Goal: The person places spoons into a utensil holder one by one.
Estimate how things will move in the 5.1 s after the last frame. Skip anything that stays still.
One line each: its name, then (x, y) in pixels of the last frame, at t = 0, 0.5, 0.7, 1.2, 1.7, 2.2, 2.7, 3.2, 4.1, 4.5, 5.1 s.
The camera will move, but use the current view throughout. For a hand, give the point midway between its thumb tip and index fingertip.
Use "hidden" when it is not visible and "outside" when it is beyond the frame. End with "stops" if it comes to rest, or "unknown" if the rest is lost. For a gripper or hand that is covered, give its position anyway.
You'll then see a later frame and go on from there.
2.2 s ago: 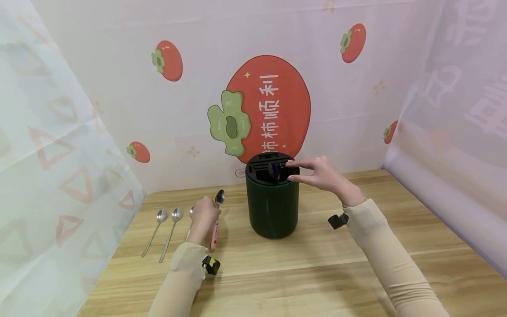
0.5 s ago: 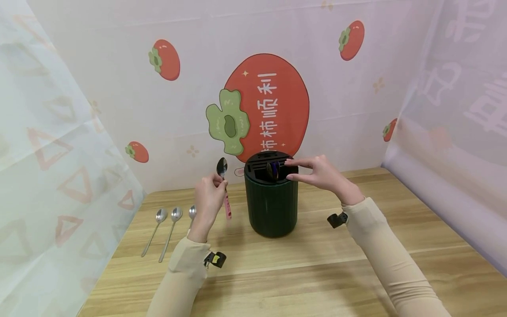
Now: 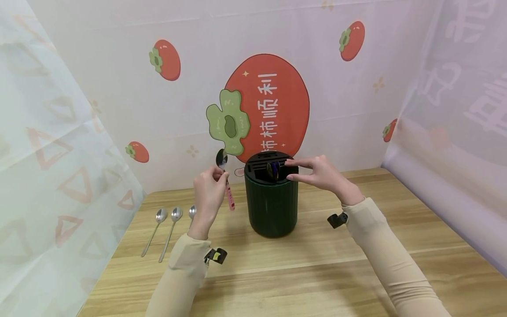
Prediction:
pink-handled spoon: (227, 180) (228, 172) (228, 167) (228, 162) (230, 155) (233, 149) (239, 147) (244, 147) (251, 149) (254, 153) (254, 157)
left hand: (226, 175) (227, 166) (228, 162) (227, 155) (229, 149) (230, 143) (237, 140) (243, 141) (250, 146) (254, 150) (255, 155)

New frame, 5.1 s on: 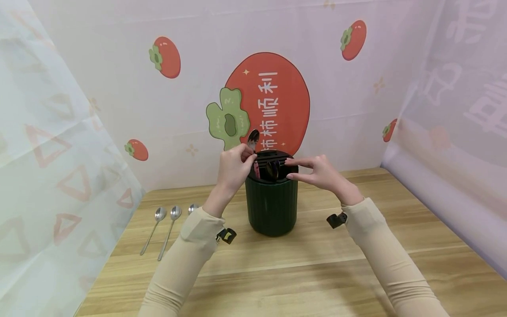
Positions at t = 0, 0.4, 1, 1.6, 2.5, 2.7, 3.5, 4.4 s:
pink-handled spoon: (254, 156) (255, 158) (255, 161) (260, 167) stops
left hand: (255, 154) (255, 157) (255, 160) (244, 158) (223, 173) (220, 178) (207, 193) (195, 208)

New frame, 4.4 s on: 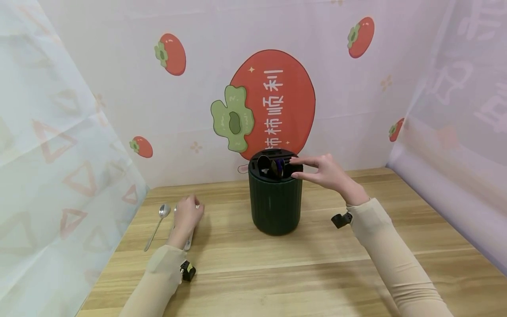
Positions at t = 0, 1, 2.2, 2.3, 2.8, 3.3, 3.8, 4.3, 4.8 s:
white-handled spoon: (189, 240) (193, 227) (195, 226) (196, 226) (197, 225) (197, 225) (197, 222) (200, 215) (206, 207)
left hand: (199, 206) (192, 220) (194, 224) (195, 224) (196, 224) (194, 224) (195, 219) (199, 213) (205, 205)

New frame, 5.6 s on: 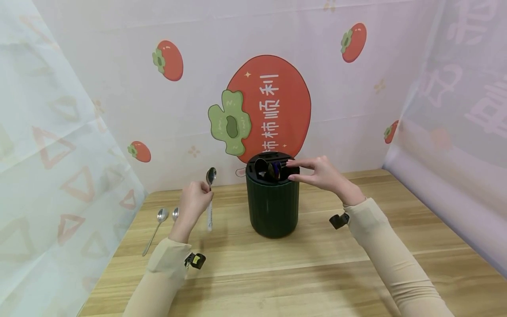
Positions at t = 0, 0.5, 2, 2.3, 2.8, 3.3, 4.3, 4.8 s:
white-handled spoon: (210, 199) (215, 193) (231, 172) (234, 168) (237, 159) (241, 154) (251, 149) (253, 154)
left hand: (210, 195) (215, 189) (230, 166) (233, 161) (236, 153) (240, 146) (250, 144) (252, 149)

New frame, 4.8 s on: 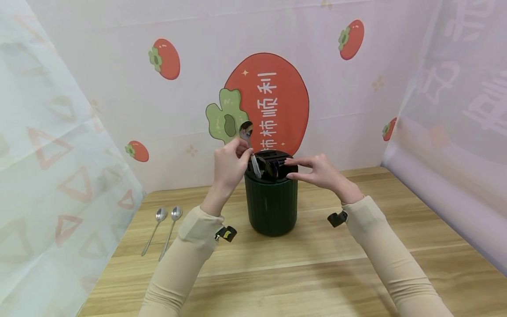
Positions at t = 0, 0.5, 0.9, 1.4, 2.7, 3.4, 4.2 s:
white-handled spoon: (251, 152) (252, 156) (253, 158) (254, 160) (261, 173) stops
left hand: (250, 148) (251, 151) (253, 154) (254, 158) (222, 168) (197, 188) (177, 208)

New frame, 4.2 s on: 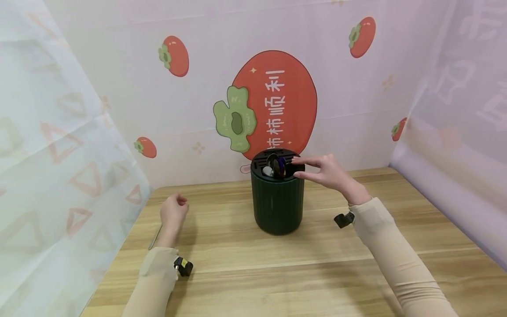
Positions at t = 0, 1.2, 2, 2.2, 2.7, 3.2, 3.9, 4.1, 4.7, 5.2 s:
all-steel spoon: hidden (178, 225) (178, 227) (179, 227) (184, 226) (190, 221) (199, 206) (201, 203) (207, 193) (212, 184)
left hand: (184, 204) (174, 217) (174, 219) (176, 221) (184, 224) (186, 218) (197, 200) (198, 197) (206, 187) (211, 178)

